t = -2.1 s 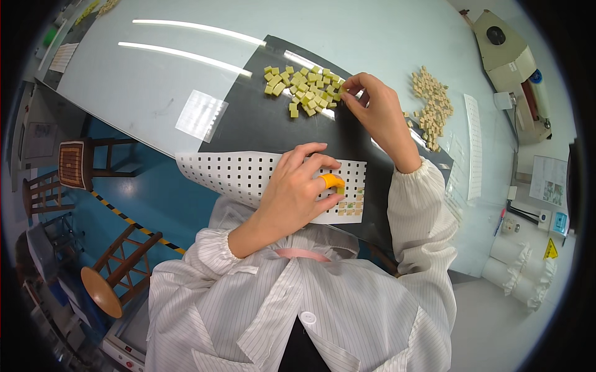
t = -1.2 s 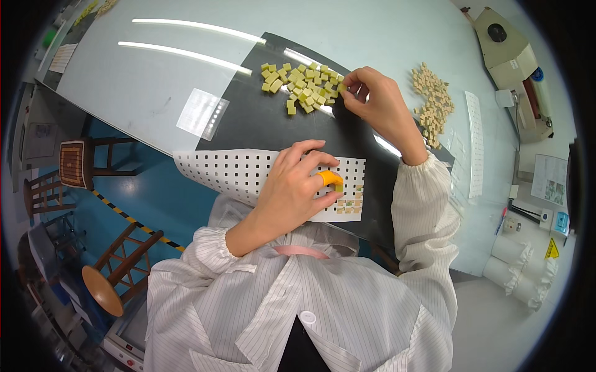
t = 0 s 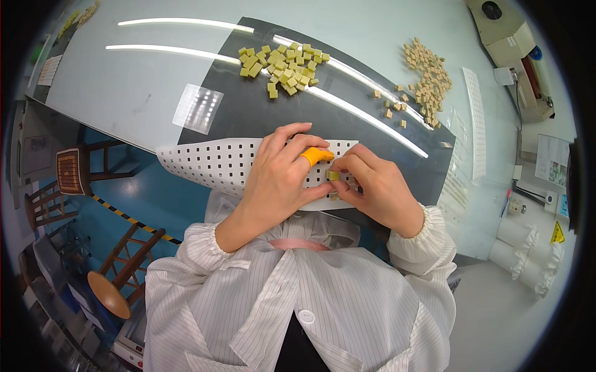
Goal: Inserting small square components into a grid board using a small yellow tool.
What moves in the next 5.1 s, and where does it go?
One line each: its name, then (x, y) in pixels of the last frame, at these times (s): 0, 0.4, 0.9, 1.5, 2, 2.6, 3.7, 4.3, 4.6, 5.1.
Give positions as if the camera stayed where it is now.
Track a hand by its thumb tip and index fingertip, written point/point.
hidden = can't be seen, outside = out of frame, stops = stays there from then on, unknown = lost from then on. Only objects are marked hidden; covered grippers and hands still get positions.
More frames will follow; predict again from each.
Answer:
left hand: (324, 182)/(322, 156) (324, 187)/(322, 163) (317, 183)/(320, 168) (321, 183)/(321, 168) unknown
right hand: (340, 182)/(337, 170) (364, 176)/(366, 164) (357, 178)/(361, 172) (357, 177)/(362, 172) (357, 176)/(361, 173) (353, 175)/(356, 179) (338, 174)/(345, 182) (337, 176)/(345, 181) (333, 177)/(343, 177) (336, 181)/(342, 178)

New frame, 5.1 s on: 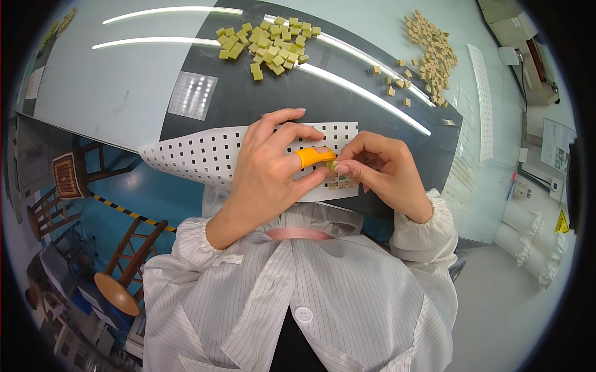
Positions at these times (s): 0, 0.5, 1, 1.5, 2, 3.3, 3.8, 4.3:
white perforated backing sheet: (244, 157) (244, 157) (244, 157) (244, 157) (244, 157) (244, 157) (260, 134) (266, 139)
small yellow-green block: (332, 166) (334, 164) (334, 163) (334, 164) (334, 164) (330, 163) (341, 145) (340, 160)
left hand: (320, 170)/(321, 156) (321, 172)/(321, 156) (315, 170)/(319, 155) (315, 169)/(319, 154) (319, 171)/(321, 154) (315, 170)/(317, 155) (324, 152)/(326, 138) (327, 165)/(328, 153)
right hand: (335, 168)/(342, 164) (361, 165)/(365, 160) (359, 171)/(362, 164) (357, 173)/(362, 173) (341, 161)/(344, 171) (369, 143)/(375, 135) (357, 163)/(356, 127) (358, 156)/(362, 146)

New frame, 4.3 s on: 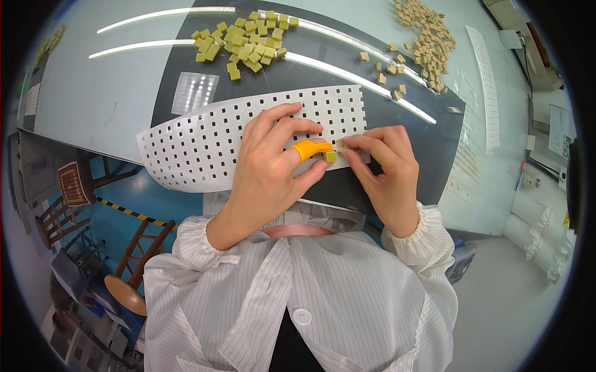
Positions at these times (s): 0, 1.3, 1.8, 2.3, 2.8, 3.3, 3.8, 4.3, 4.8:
right hand: (351, 150)/(354, 139) (338, 156)/(340, 164) (339, 157)/(339, 164) (336, 157)/(342, 163) (340, 162)/(346, 148) (335, 158)/(340, 155) (352, 159)/(353, 150) (348, 149)/(351, 154) (337, 151)/(340, 161)

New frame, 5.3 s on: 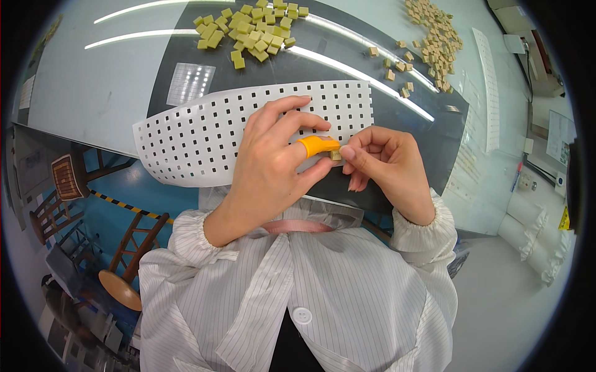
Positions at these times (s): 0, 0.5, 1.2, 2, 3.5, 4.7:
small yellow-green block: hidden hidden hidden (306, 4) (311, 24) (353, 110)
right hand: (343, 147)/(344, 156) (336, 152)/(346, 157) (407, 79)/(410, 60) (310, 8)/(312, 2) (317, 26)/(322, 20) (360, 119)/(359, 104)

